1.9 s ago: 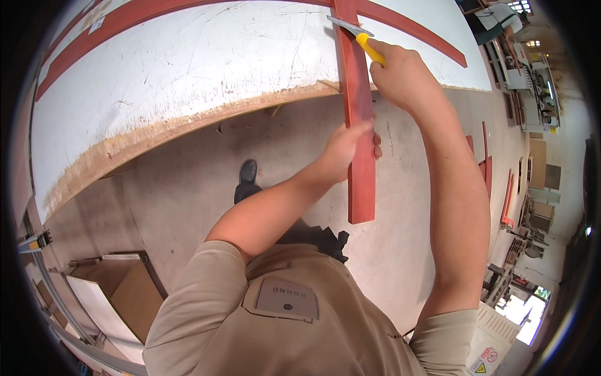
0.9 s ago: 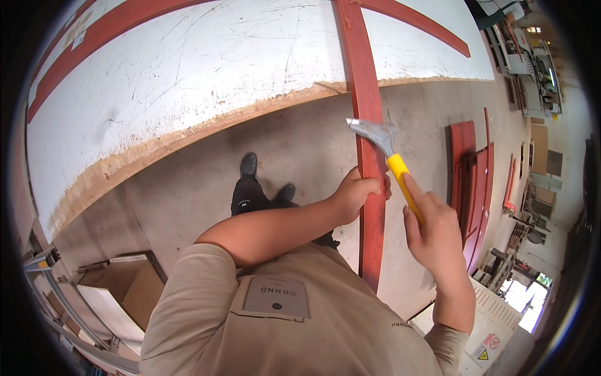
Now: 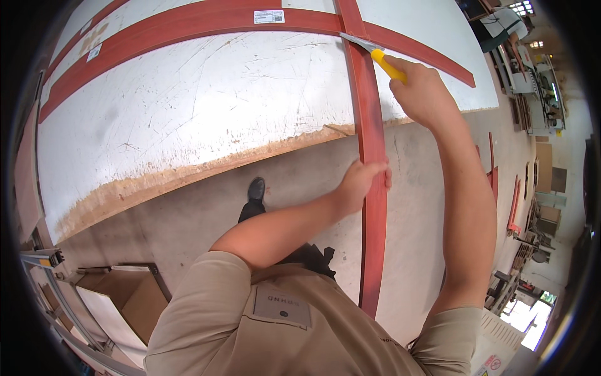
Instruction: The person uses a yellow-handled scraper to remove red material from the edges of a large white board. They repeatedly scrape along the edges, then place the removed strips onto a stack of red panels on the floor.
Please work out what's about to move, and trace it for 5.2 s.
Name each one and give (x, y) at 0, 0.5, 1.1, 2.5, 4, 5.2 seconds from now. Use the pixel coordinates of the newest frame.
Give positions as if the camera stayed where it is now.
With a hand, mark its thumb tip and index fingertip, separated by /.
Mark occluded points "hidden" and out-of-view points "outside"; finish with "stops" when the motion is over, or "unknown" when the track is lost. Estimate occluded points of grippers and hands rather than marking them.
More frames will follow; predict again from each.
yellow-handled scraper: (376, 54) (370, 35) (362, 19) outside (398, 257) (446, 245)
long red wooden strip: (372, 141) (364, 132) (364, 119) (351, 148) (405, 241) (413, 229)
left hand: (387, 168)/(390, 171) (377, 180)/(379, 189) (375, 177)/(378, 178) (356, 226)/(356, 226) (441, 228)/(436, 220) (396, 196)/(393, 196)
right hand: (403, 83)/(395, 60) (391, 61)/(384, 40) (381, 40)/(375, 22) (367, 20)/(366, 4) (393, 282)/(386, 281) (439, 252)/(435, 252)

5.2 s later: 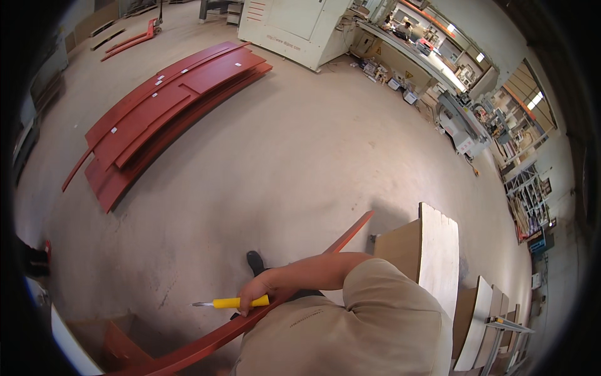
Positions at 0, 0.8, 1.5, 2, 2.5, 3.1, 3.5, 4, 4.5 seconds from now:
yellow-handled scraper: (224, 303) (205, 162) (211, 84) (259, 59) (248, 70) (232, 78) (228, 80) (230, 89) (237, 120)
long red wooden strip: (239, 325) (233, 177) (213, 102) (198, 88) (182, 84) (176, 94) (175, 92) (175, 89) hidden
left hand: (225, 339)/(227, 342) (179, 193)/(170, 191) (203, 115)/(213, 117) (191, 95)/(190, 91) (178, 88)/(174, 85) (171, 99)/(168, 94) (170, 97)/(165, 90) (170, 95)/(167, 88) (207, 108)/(205, 110)
right hand: (243, 316)/(245, 312) (216, 173)/(223, 176) (218, 90)/(219, 91) (250, 67)/(249, 69) (238, 74)/(237, 77) (223, 78)/(225, 84) (221, 80)/(224, 85) (221, 89)/(225, 95) (223, 123)/(228, 129)

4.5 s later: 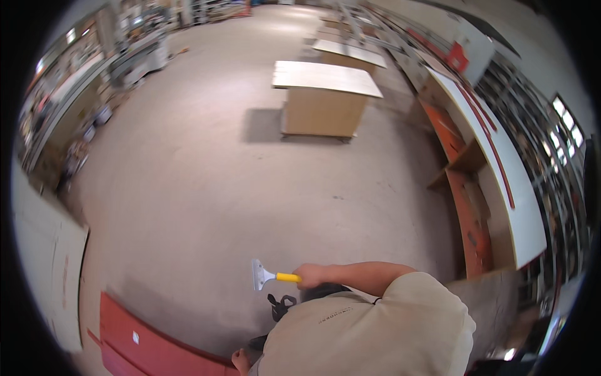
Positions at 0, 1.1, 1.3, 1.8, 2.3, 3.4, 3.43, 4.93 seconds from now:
yellow-handled scraper: (280, 276) (482, 179) (501, 176) (499, 179) hidden hidden hidden (455, 174)
long red wooden strip: (483, 122) (483, 122) (483, 122) (483, 122) (467, 128) (489, 175) (490, 176) (472, 167)
left hand: (241, 348)/(242, 349) (342, 162)/(340, 165) (355, 166)/(352, 169) (447, 156)/(445, 160) (464, 136)/(468, 144) (473, 198)/(468, 201) (470, 202)/(465, 206) (458, 178)/(460, 186)
right hand: (300, 287)/(298, 281) (479, 186)/(482, 187) (497, 183)/(501, 183) (497, 184)/(499, 184) (473, 192)/(475, 198) (481, 199)/(477, 203) (481, 201)/(478, 204) (450, 169)/(457, 168)

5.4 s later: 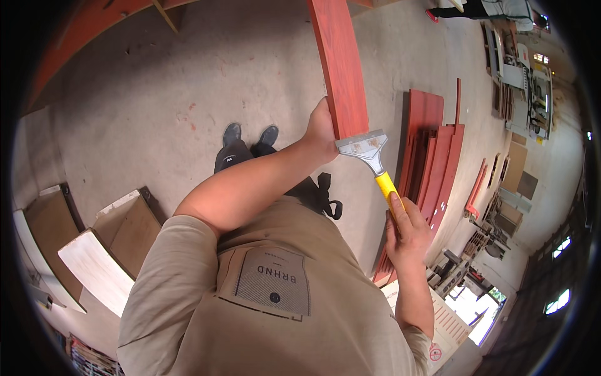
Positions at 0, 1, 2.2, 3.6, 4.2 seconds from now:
yellow-handled scraper: (381, 178) (374, 169) outside outside outside
long red wooden strip: (338, 56) (332, 48) (322, 9) outside outside
left hand: (336, 93)/(355, 99) (328, 99)/(342, 98) (349, 89)/(362, 89) (345, 77)/(353, 77) (338, 18)/(347, 18)
right hand: (391, 215)/(393, 194) (385, 209)/(386, 186) outside outside outside

